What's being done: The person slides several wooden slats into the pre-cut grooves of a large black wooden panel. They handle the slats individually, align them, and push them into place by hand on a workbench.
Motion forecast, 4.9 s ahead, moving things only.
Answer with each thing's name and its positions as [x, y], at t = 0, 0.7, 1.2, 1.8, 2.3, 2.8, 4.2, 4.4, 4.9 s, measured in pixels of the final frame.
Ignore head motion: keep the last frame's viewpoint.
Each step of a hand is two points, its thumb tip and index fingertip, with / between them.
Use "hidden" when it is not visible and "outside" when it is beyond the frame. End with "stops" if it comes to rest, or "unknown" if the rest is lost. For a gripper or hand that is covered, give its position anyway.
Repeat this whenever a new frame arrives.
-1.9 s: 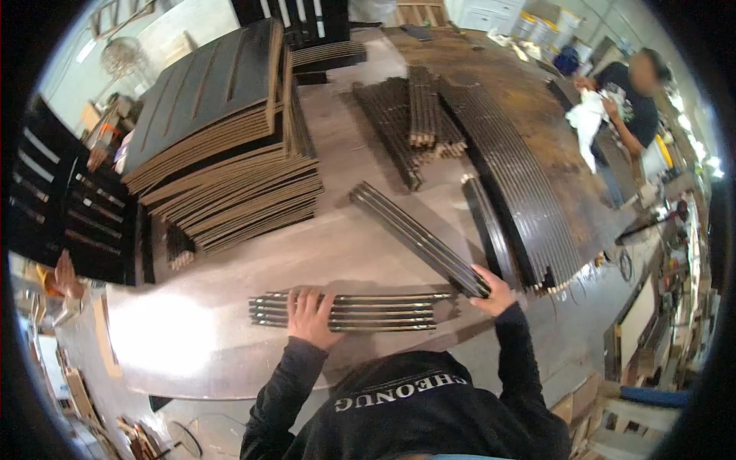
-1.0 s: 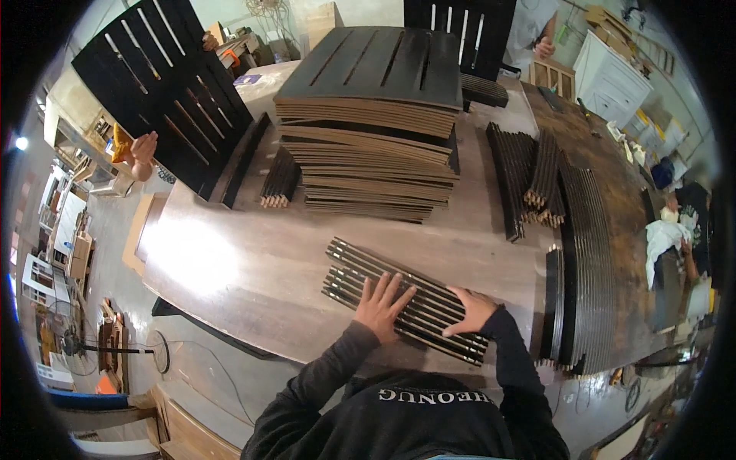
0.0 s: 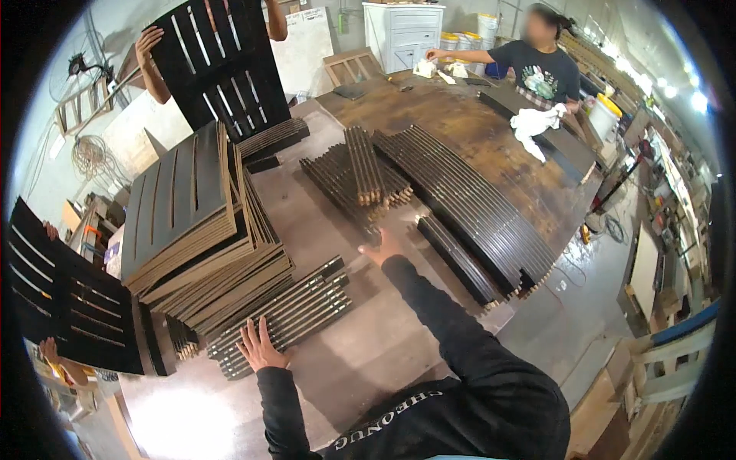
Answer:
bunch of curved black rails: [339, 204] [387, 247] [460, 329] [354, 386] [224, 435] [181, 389] [195, 409] stops
small bunch of short black slats: [458, 260] [458, 260] [458, 260] [458, 260] [458, 260] [458, 260] [328, 236] [322, 232] [343, 226]
left hand: [292, 351]/[260, 317] [289, 351]/[257, 318] [400, 343]/[392, 306] [330, 407]/[317, 392] outside [201, 385]/[183, 377] [336, 350]/[331, 333] [336, 350]/[330, 335] [345, 344]/[339, 329]
right hand: [362, 248]/[380, 226] [420, 297]/[430, 282] [527, 346]/[524, 335] [430, 359]/[422, 334] [393, 349]/[384, 327] [424, 321]/[426, 295] [361, 266]/[355, 240] [354, 259]/[351, 236] [381, 250]/[380, 223]

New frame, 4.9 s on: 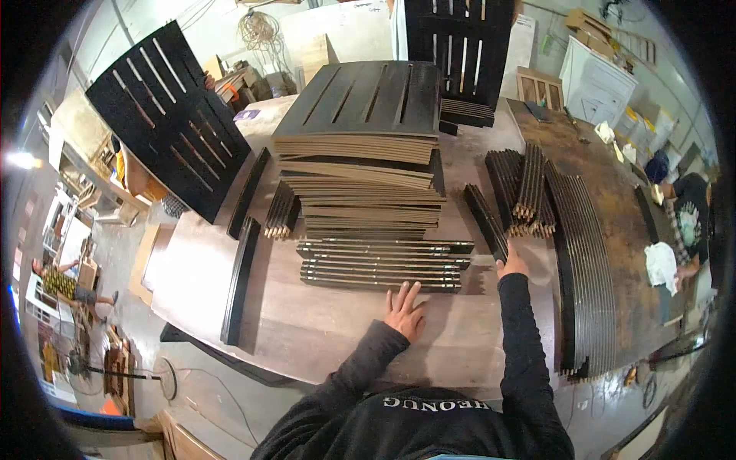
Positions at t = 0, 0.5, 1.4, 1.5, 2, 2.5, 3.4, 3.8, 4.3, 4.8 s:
small bunch of short black slats: [486, 222] [488, 212] [490, 196] [497, 190] [490, 197] stops
right hand: [498, 263]/[512, 240] [508, 245]/[537, 234] [499, 236]/[511, 227] [502, 228]/[515, 221] [574, 295]/[590, 297] [566, 281]/[580, 288] [555, 362]/[575, 381] [550, 355]/[573, 365] [555, 354]/[577, 358] [551, 361]/[568, 366]

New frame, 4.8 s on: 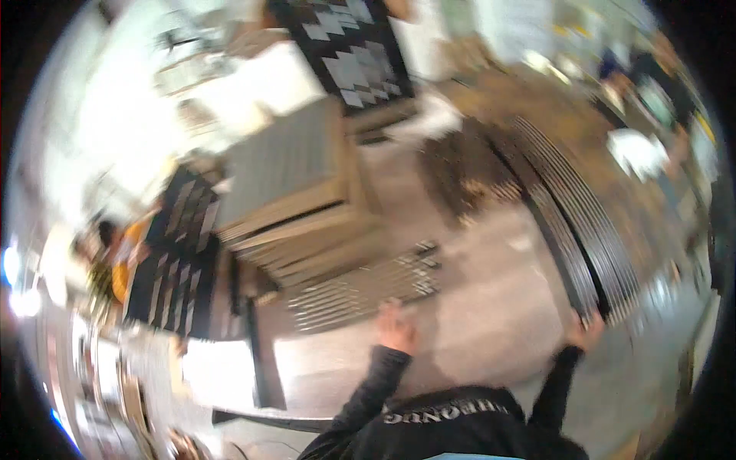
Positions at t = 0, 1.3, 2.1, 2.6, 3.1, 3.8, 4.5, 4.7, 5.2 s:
long black grooved rail: [552, 224] [549, 218] [531, 297] [486, 290] [374, 332] [373, 317] [386, 322] [384, 320] [388, 332]
long black grooved rail: [559, 222] [556, 214] [534, 293] [494, 285] [389, 328] [384, 317] [390, 319] [390, 322] [395, 345]
left hand: [412, 330]/[412, 314] [419, 320]/[419, 310] [522, 333]/[515, 299] [490, 319]/[498, 283] [352, 357]/[352, 327] [345, 336]/[324, 324] [338, 341]/[319, 330] [337, 343]/[319, 334] [361, 360]/[348, 352]
right hand: [574, 312]/[593, 310] [583, 307]/[596, 306] [512, 404]/[531, 397] [443, 408]/[466, 382] [455, 309]/[463, 283] [489, 285]/[514, 267] [494, 282]/[511, 274] [499, 286]/[513, 280] [522, 295]/[526, 291]

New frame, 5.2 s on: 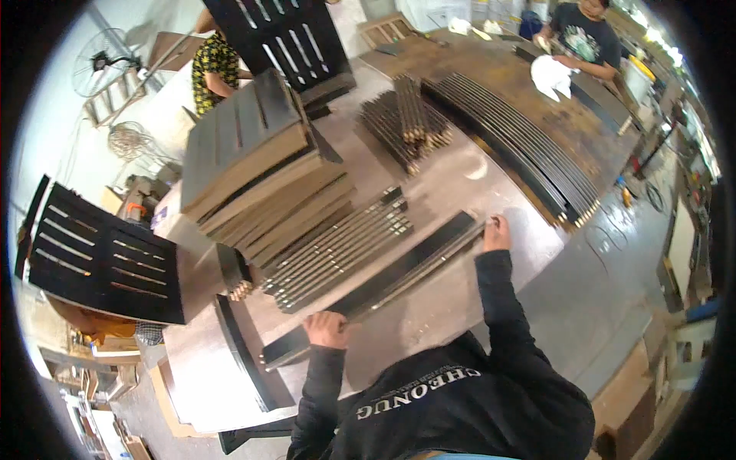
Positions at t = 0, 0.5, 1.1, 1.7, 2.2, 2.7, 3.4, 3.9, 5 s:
long black grooved rail: [374, 285] [304, 340] [304, 340] [304, 340] [304, 340] [304, 340] [304, 340] [304, 340] [335, 315]
long black grooved rail: [382, 301] [382, 297] [379, 293] [381, 296] [393, 290] [396, 290] [389, 296] [386, 302] [390, 307]
black slotted panel: [238, 129] [230, 133] [239, 148] [260, 174] [367, 209] [393, 210] [411, 227] [423, 231] [477, 223]
left hand: [354, 325]/[338, 320] [258, 169]/[219, 151] [209, 209]/[211, 196] [216, 291]/[202, 273] [320, 280]/[316, 273] [348, 271]/[345, 269] [371, 288]/[368, 284] [369, 302]/[360, 295] [358, 296]/[350, 286]
right hand: [490, 223]/[492, 219] [482, 217]/[485, 214] [491, 211]/[491, 208] [475, 220]/[472, 219] [486, 223]/[480, 219] [485, 226]/[477, 220] [487, 225]/[485, 217] [507, 214]/[500, 208] [513, 208]/[507, 204]

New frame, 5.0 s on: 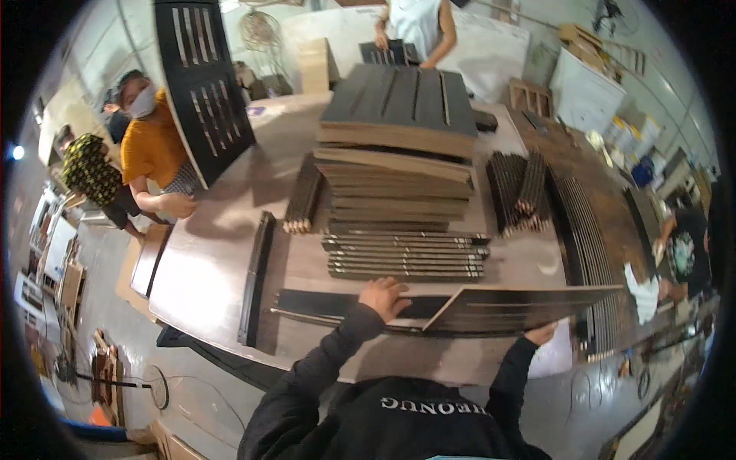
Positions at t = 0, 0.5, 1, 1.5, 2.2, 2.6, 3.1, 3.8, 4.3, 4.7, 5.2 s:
long black grooved rail: [385, 306] [411, 320] stops
long black grooved rail: [403, 328] [429, 348] [443, 339] [449, 339] [446, 329] [444, 329] [439, 326] [439, 329] [434, 332] [440, 336] [451, 337]
black slotted panel: [517, 310] [540, 363] [528, 324] [510, 316] [520, 304] [516, 296] [517, 296] [514, 294] [510, 298] [513, 301] [521, 303]
short black slat with dowels: hidden hidden hidden [501, 192] [517, 203] [508, 216] [420, 261] [511, 238] [513, 266] [525, 265] [499, 303]
left hand: [406, 302]/[404, 290] [411, 345]/[413, 326] [459, 323]/[461, 314] [502, 233]/[486, 205] [512, 242]/[508, 217] [493, 244]/[495, 248] [443, 297]/[436, 257] [517, 291]/[508, 261] [527, 299]/[515, 276] [536, 298]/[532, 276] [503, 317]/[496, 303]
right hand: [553, 318]/[550, 312] [570, 350]/[565, 342] [575, 338]/[566, 327] [567, 330]/[561, 323] [564, 326]/[565, 321] [561, 320]/[560, 315] [558, 319]/[560, 319] [565, 322]/[558, 315] [565, 325]/[559, 316] [568, 327]/[563, 315] [577, 330]/[573, 319]

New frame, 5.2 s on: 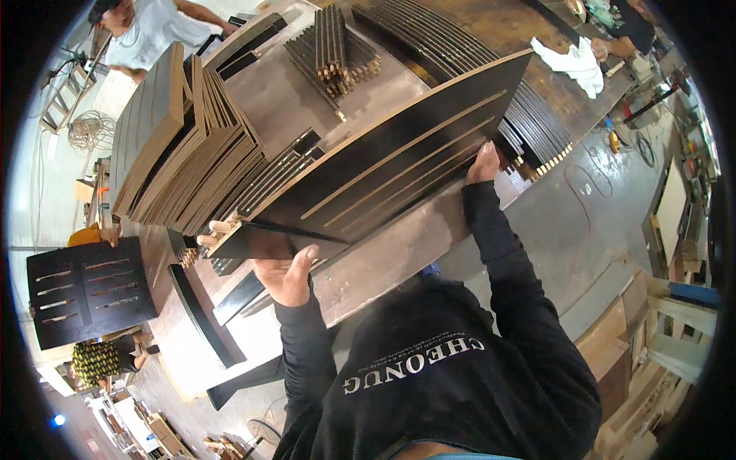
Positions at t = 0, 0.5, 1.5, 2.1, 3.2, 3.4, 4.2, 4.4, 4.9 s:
long black grooved rail: [241, 296] [241, 296] [241, 296] [241, 296] [241, 296] [241, 296] [295, 247] [291, 241] [279, 234]
long black grooved rail: [351, 247] [351, 241] [240, 319] [240, 319] [240, 319] [240, 319] [293, 272] [289, 275] [282, 273]
black slotted panel: [397, 161] [402, 162] [393, 178] [433, 152] [387, 172] [397, 188] [333, 237] [332, 239] [309, 225]
short black slat with dowels: [270, 242] [267, 251] [270, 257] hidden hidden [261, 291] [248, 308] [250, 307] [245, 291]
left hand: [306, 237]/[284, 232] [311, 235]/[299, 242] [284, 225]/[250, 237] [303, 230]/[286, 218] [317, 247]/[313, 215] [303, 267]/[297, 230] [287, 272]/[275, 247] [286, 264]/[271, 240] [267, 253]/[263, 247]
right hand: [489, 144]/[479, 133] [487, 142]/[479, 132] [531, 80]/[453, 61] [212, 366]/[149, 320] [240, 335]/[203, 310] [247, 299]/[239, 269] [299, 311]/[307, 310] [295, 301]/[305, 303] [257, 266]/[272, 261]

